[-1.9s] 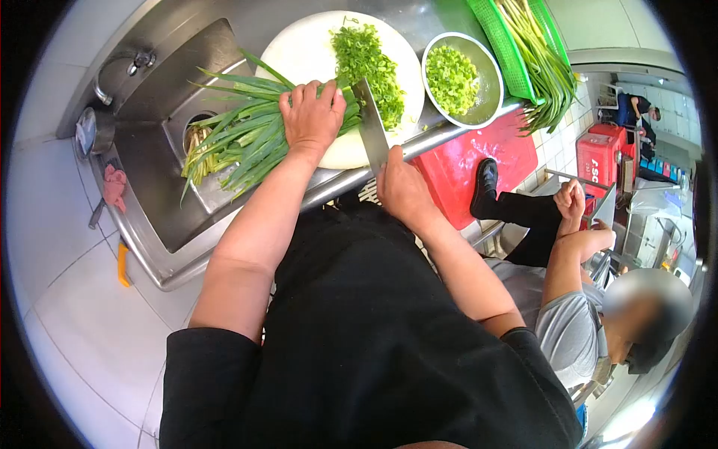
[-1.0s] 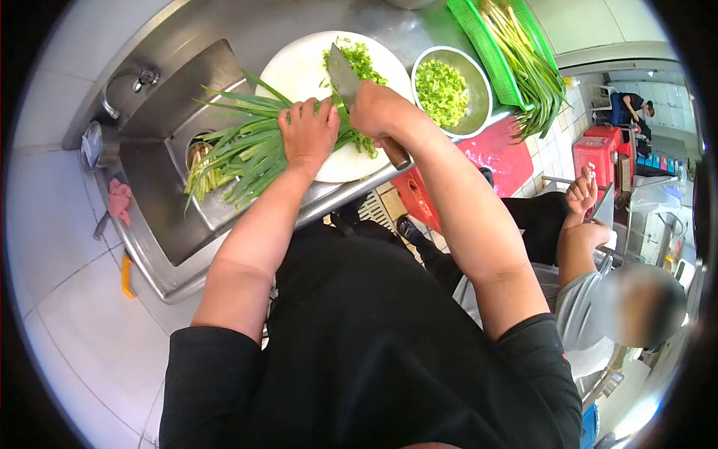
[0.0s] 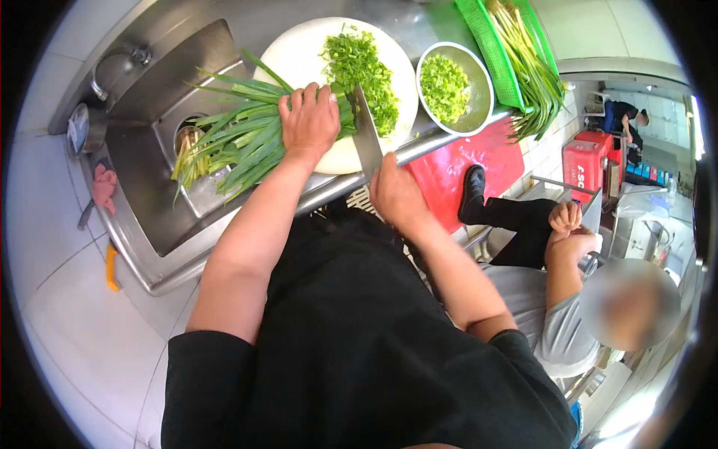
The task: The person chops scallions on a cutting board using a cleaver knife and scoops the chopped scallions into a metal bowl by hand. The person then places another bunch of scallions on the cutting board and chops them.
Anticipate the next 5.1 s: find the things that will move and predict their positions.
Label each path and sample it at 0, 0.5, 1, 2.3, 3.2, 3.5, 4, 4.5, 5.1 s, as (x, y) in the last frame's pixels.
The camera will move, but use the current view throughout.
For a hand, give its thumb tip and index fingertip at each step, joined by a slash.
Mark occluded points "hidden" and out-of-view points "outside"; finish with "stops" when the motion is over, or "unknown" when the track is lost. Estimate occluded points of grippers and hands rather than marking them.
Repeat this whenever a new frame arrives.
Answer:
steel cleaver with wooden handle: (367, 132) (355, 88) (349, 70) (351, 114) (366, 112) (366, 114) (362, 108) stops
bunch of green scallion leaves: (263, 126) (261, 125) (262, 123) (258, 124) (274, 115) (280, 113) (289, 121) (290, 119) (283, 102)
left hand: (333, 96)/(327, 86) (333, 101)/(328, 92) (333, 103)/(330, 93) (330, 101)/(325, 95) (348, 81)/(340, 71) (352, 72)/(337, 45) (327, 128)/(326, 62) (309, 123)/(327, 65) (315, 129)/(323, 110)
right hand: (376, 168)/(386, 157) (371, 125)/(378, 117) (355, 114)/(366, 111) (366, 159)/(373, 145) (378, 152)/(383, 145) (376, 155)/(383, 145) (373, 156)/(379, 147) stops

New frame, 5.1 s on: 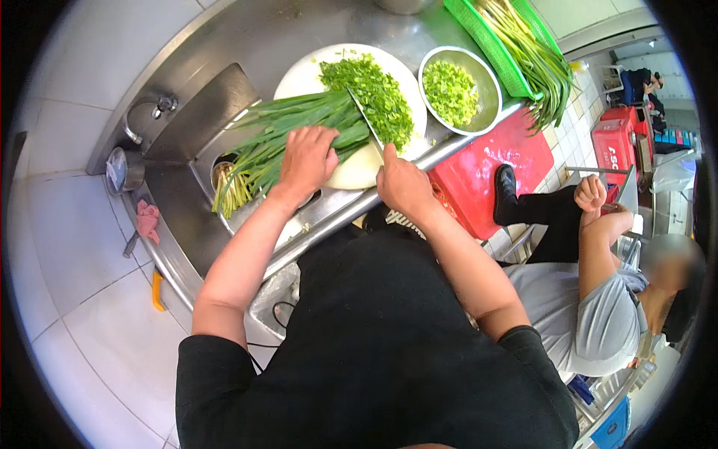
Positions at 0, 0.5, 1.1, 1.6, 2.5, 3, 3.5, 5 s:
steel cleaver with wooden handle: (368, 126) (368, 126) (370, 127) (370, 127) (356, 113) (363, 117) (377, 145) (351, 106)
bunch of green scallion leaves: (297, 129) (302, 138) (304, 146) (296, 154) (296, 154) (298, 154) (296, 154) (292, 158)
left hand: (330, 149)/(334, 131) (316, 125)/(321, 108) (331, 92)/(320, 81) (342, 119)/(334, 116) (343, 124)/(339, 114) (345, 123)/(340, 119) stops
right hand: (384, 167)/(392, 155) (385, 166)/(391, 155) (386, 166)/(391, 160) (385, 167)/(390, 160) (384, 154)/(386, 142) (385, 153)/(390, 141) (393, 183)/(401, 172) (373, 136)/(379, 126)

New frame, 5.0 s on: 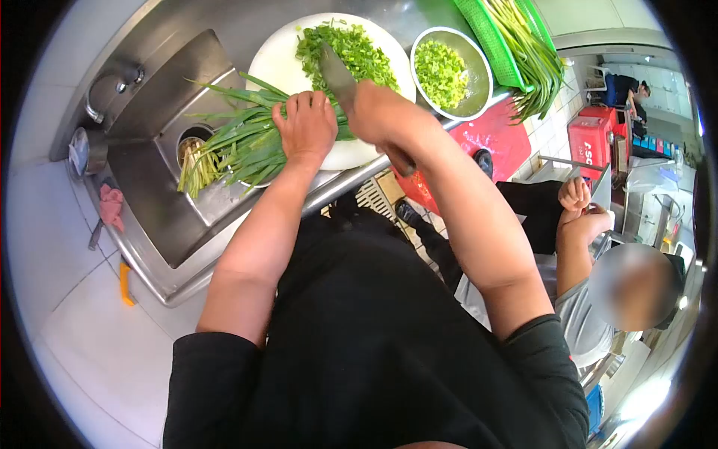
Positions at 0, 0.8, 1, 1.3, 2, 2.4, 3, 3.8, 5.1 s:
steel cleaver with wooden handle: (340, 81) (353, 136) (351, 120) (349, 98) stops
bunch of green scallion leaves: (267, 135) (262, 132) (262, 130) (264, 120) (285, 116) (280, 115) (285, 116) (272, 112) (272, 134)
left hand: (327, 101)/(321, 95) (324, 98)/(316, 97) (323, 101)/(316, 99) (325, 85)/(319, 83) (324, 136)/(306, 54) (321, 118)/(295, 57) (315, 91)/(318, 80) (229, 272)/(223, 267) (319, 103)/(305, 87)
right hand: (363, 116)/(369, 105) (373, 173)/(380, 161) (374, 154)/(381, 148) (376, 135)/(379, 129) (370, 141)/(373, 134) (365, 141)/(370, 135) stops

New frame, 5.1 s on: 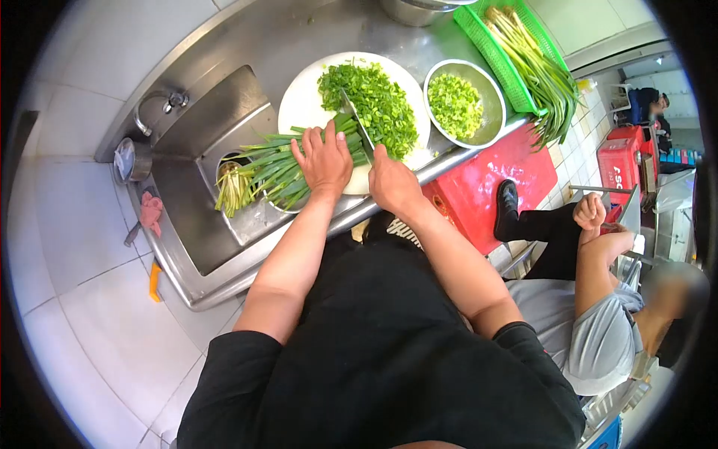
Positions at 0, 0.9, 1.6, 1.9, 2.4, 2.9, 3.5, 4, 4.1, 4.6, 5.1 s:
steel cleaver with wooden handle: (360, 129) (356, 128) (363, 149) (353, 122) (354, 127) (356, 129) (346, 113) (346, 118) (347, 118) (347, 121) (361, 143)
bunch of green scallion leaves: (298, 159) (295, 158) (292, 161) (291, 159) (291, 161) (292, 162) (289, 162) (287, 162) stops
left hand: (340, 134)/(328, 120) (342, 134)/(336, 126) (343, 136)/(338, 127) (343, 136)/(339, 127) (342, 137)/(338, 129) (342, 135)/(338, 129) (341, 137)/(336, 132) (339, 136)/(335, 134) (338, 137)/(334, 134) (337, 135)/(332, 131) (336, 134)/(332, 129)
right hand: (378, 166)/(383, 160) (374, 167)/(380, 159) (382, 192)/(388, 177) (373, 161)/(380, 146) (373, 163)/(379, 153) (374, 170)/(382, 158) (361, 149)/(372, 139) (365, 153)/(372, 144) (364, 154)/(371, 146) (366, 158)/(373, 146) (388, 174)/(392, 170)

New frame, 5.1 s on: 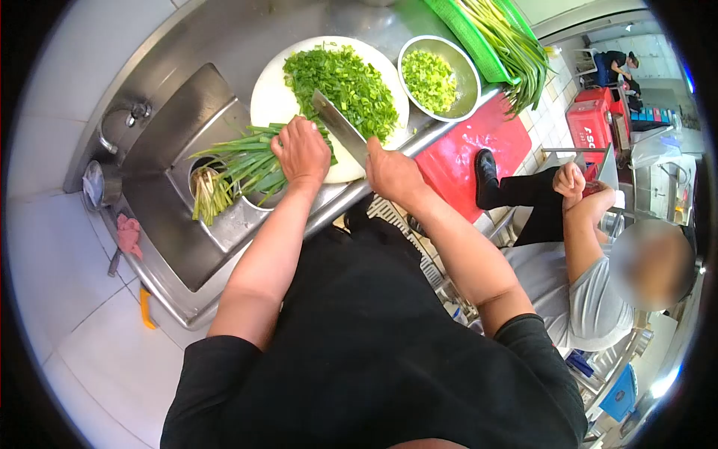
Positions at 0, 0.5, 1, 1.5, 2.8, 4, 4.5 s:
steel cleaver with wooden handle: (341, 128) (340, 117) (340, 119) (340, 121) (324, 104) (320, 103) (315, 101)
bunch of green scallion leaves: (263, 155) (273, 144) (286, 140) (284, 140) (273, 154) stops
left hand: (314, 122)/(308, 117) (309, 106)/(305, 91) (295, 102)/(295, 101) (291, 95)/(285, 88) (312, 128)/(307, 118) stops
right hand: (373, 157)/(377, 152) (367, 154)/(368, 142) (368, 154)/(369, 147) (367, 157)/(368, 149) (348, 139)/(355, 128) (340, 138)/(349, 132) (340, 139)/(347, 124)

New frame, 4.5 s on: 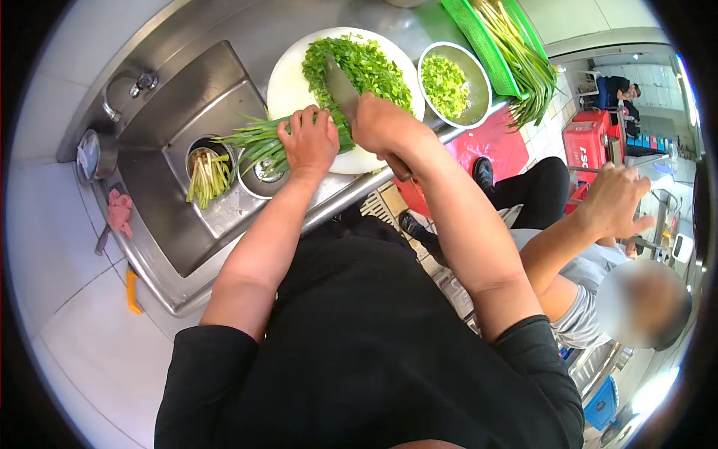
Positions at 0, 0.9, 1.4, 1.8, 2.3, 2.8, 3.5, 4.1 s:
steel cleaver with wooden handle: (342, 90) (343, 103) (341, 100) (344, 119) (356, 138) (360, 118) (359, 123) (366, 119)
bunch of green scallion leaves: (285, 137) (280, 140) (282, 141) (280, 138) (284, 141) (306, 129) (314, 124) (254, 30)
left hand: (329, 120)/(326, 111) (328, 119)/(325, 115) (328, 118)/(324, 115) (327, 116)/(322, 114) (325, 114)/(320, 111) (341, 90)/(327, 81) (312, 130)/(309, 100) (264, 32)/(261, 21)
right hand: (363, 132)/(370, 118) (363, 147)/(371, 136) (365, 142)/(370, 134) (364, 159)/(369, 149) (374, 171)/(384, 166) (379, 148)/(386, 144) (378, 152)/(384, 148) (393, 159)/(399, 153)

